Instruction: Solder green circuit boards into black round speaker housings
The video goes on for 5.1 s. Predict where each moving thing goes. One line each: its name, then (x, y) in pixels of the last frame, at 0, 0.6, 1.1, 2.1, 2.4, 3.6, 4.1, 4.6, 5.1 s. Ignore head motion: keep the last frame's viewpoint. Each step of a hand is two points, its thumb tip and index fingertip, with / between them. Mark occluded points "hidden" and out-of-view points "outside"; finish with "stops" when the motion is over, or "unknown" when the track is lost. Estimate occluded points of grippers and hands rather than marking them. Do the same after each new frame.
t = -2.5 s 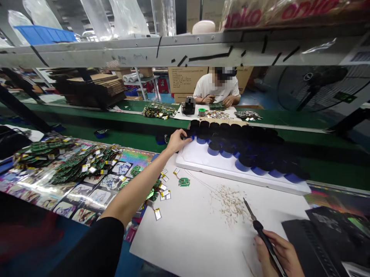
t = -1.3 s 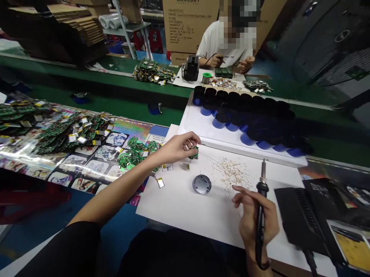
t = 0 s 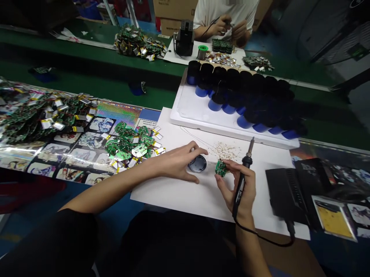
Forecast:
black soldering iron: (242, 178) (230, 178) (218, 174) (223, 168) (225, 168) (231, 172) (226, 170) (222, 172) (227, 179)
black and blue round speaker housing: (197, 163) (196, 171) (197, 166) (200, 165) stops
green circuit board with battery: (221, 168) (211, 169) (201, 167) stops
left hand: (196, 180)/(206, 157) (198, 168)/(198, 167) (202, 166)/(194, 163) (202, 171)/(199, 167) (202, 168)/(200, 166) (202, 162)/(201, 162) (202, 170)/(203, 165) (201, 165)/(199, 165) (197, 167)/(197, 170)
right hand: (216, 176)/(230, 166) (207, 176)/(217, 165) (201, 175)/(204, 165) (205, 166)/(211, 161) (204, 164)/(212, 161) (208, 166)/(216, 162) (206, 166)/(213, 161) (205, 168)/(209, 163) (207, 178)/(213, 170)

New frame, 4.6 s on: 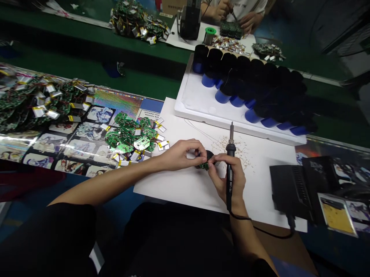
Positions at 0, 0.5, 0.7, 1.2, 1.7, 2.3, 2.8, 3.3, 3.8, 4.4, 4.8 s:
black soldering iron: (230, 168) (234, 175) (226, 172) (228, 175) (226, 173) (224, 174) (228, 173) (268, 180) (259, 186) stops
right hand: (211, 164)/(216, 159) (212, 174)/(220, 166) (206, 169)/(211, 163) (206, 170)/(213, 166) (206, 168)/(212, 166) (206, 171)/(209, 168) (210, 170)/(213, 166) (256, 169)/(258, 163) (238, 177)/(238, 172) (235, 176)/(234, 171) (236, 175)/(235, 171)

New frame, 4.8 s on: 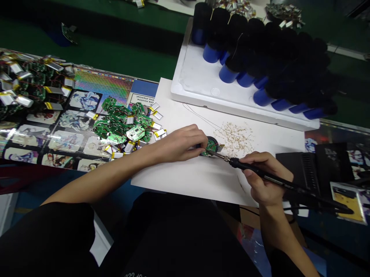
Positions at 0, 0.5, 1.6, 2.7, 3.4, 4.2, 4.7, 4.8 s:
black soldering iron: (267, 177) (280, 177) (231, 156) (234, 155) (276, 174) (261, 197) stops
right hand: (242, 166)/(241, 161) (259, 166)/(259, 160) (210, 154)/(215, 146) (215, 155)/(217, 146) (267, 170)/(269, 150) (240, 180)/(238, 176) stops

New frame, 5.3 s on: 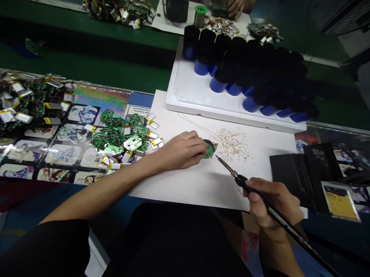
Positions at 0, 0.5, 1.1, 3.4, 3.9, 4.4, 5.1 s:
black soldering iron: (268, 207) (267, 187) (255, 179) (261, 176) (263, 180) (234, 161) (263, 165)
black and blue round speaker housing: (207, 148) (214, 151) (219, 152) (99, 50) stops
green circuit board with battery: (209, 151) (216, 152) (220, 152) (98, 38) stops
black and blue round speaker housing: (203, 62) (203, 62) (203, 62) (203, 62) (203, 62) (203, 62) (195, 148)
green circuit board with battery: hidden hidden hidden hidden (140, 93) (210, 139) (240, 151)
left hand: (204, 153)/(204, 156) (204, 155)/(204, 157) (202, 159)/(198, 154) (139, 116)/(142, 111) (147, 96)/(141, 86) (214, 141)/(206, 129) (205, 164)/(212, 140)
right hand: (248, 189)/(248, 183) (257, 171)/(260, 169) (246, 168)/(246, 163) (249, 169)/(239, 163) (244, 172)/(245, 165) (202, 156)/(221, 143) (232, 159)/(253, 152)

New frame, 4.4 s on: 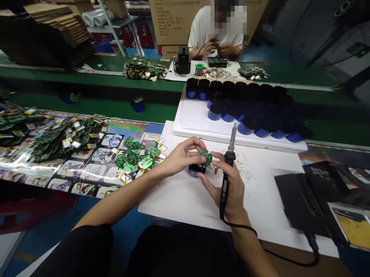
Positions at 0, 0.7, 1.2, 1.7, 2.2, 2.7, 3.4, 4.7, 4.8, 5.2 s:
black soldering iron: (226, 177) (256, 182) (243, 182) (222, 180) (233, 180) (229, 173) (225, 175) (278, 194) (278, 196) (259, 192)
black and blue round speaker housing: (197, 168) (201, 169) (206, 168) (205, 168) (207, 169) (205, 169) (204, 169) (209, 167) stops
green circuit board with battery: (205, 158) (235, 169) (225, 170) (206, 170) (206, 172) (204, 173) (203, 173) (208, 170) stops
left hand: (208, 160)/(203, 150) (206, 183)/(212, 160) (212, 181)/(209, 157) (209, 163)/(207, 160) (211, 166)/(206, 166) (210, 168)/(209, 168) (207, 165)/(206, 167) (202, 169)/(201, 172) stops
right hand: (201, 173)/(212, 161) (229, 177)/(245, 169) (219, 179)/(232, 168) (208, 178)/(208, 170) (215, 177)/(218, 168) (213, 170)/(214, 164) (213, 171)/(212, 165) (258, 181)/(255, 178) (259, 183)/(253, 181) (237, 183)/(236, 179)

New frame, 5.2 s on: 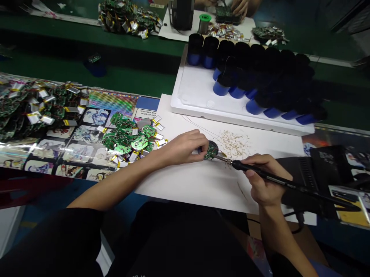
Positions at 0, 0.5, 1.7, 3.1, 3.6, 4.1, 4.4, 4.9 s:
black soldering iron: (268, 177) (265, 175) (266, 171) (255, 173) (270, 205) (261, 202) stops
right hand: (244, 167)/(242, 162) (241, 166)/(238, 162) (252, 161)/(251, 145) (239, 161)/(235, 150) (251, 187)/(247, 182) (240, 183)/(237, 179) stops

